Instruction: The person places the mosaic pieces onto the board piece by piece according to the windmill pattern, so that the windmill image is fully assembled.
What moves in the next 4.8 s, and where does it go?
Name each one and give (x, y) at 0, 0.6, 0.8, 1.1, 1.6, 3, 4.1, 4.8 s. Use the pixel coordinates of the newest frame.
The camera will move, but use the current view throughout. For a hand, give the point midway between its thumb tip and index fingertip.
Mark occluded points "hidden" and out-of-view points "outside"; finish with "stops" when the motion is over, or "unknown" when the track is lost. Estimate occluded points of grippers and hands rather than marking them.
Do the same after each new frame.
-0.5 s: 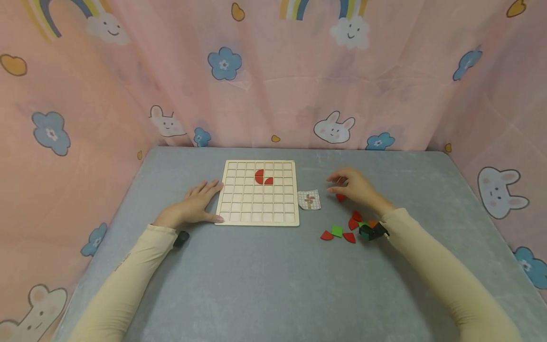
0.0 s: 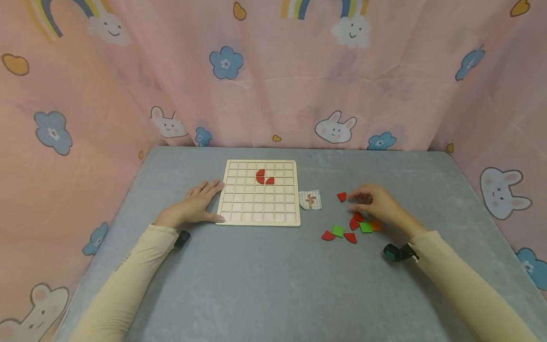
red quarter-circle mosaic piece: (358, 217) (358, 215) (358, 215) (359, 215) (358, 214) (358, 213) (355, 213) (347, 205)
right hand: (356, 203) (365, 214) (365, 214) (365, 213) (364, 214) (364, 214) (362, 213) (353, 207)

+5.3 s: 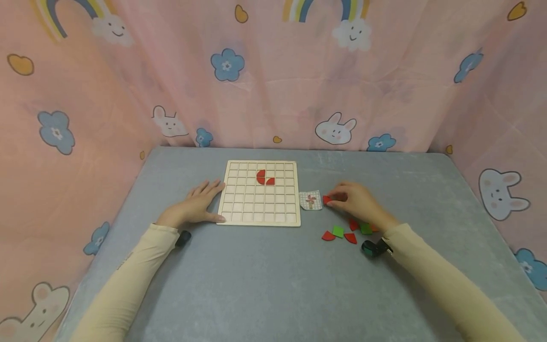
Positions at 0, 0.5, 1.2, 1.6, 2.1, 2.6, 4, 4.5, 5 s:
red quarter-circle mosaic piece: (327, 199) (313, 192) (290, 185) (281, 181) stops
right hand: (334, 201) (319, 193) (297, 185) (287, 181) stops

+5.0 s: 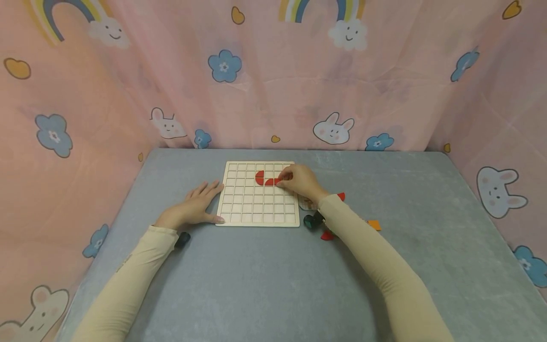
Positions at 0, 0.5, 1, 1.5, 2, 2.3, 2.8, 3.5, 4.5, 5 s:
right hand: (285, 182) (292, 176) (321, 171) (343, 186) (348, 196) stops

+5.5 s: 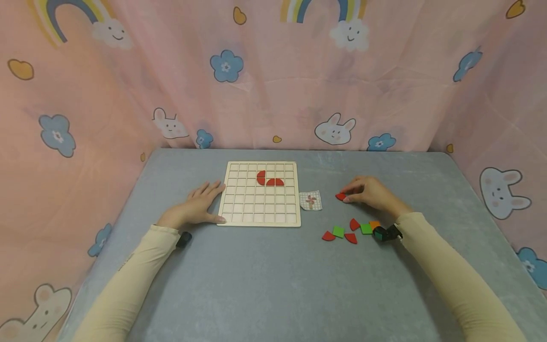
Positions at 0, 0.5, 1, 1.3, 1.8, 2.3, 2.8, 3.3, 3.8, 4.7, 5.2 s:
red quarter-circle mosaic piece: (341, 197) (339, 195) (328, 191) (316, 188) (292, 190) (272, 188) (253, 189) stops
right hand: (348, 196) (346, 195) (336, 192) (325, 189) (300, 190) (279, 188) (261, 189) stops

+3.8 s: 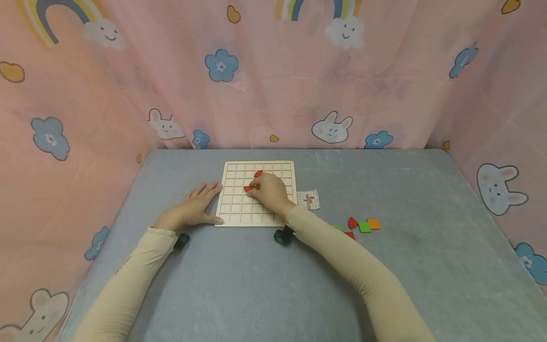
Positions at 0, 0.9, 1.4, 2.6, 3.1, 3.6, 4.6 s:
right hand: (256, 190) (256, 189) (256, 189) (292, 185) (330, 204) (347, 216) (334, 235)

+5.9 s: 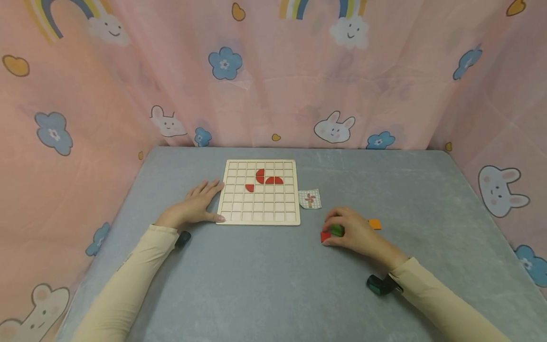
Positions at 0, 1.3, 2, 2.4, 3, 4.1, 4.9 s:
red quarter-circle mosaic piece: (325, 236) (288, 204) (266, 190) (261, 188) stops
right hand: (330, 239) (293, 207) (271, 192) (265, 190) (264, 190) (264, 189) (307, 193)

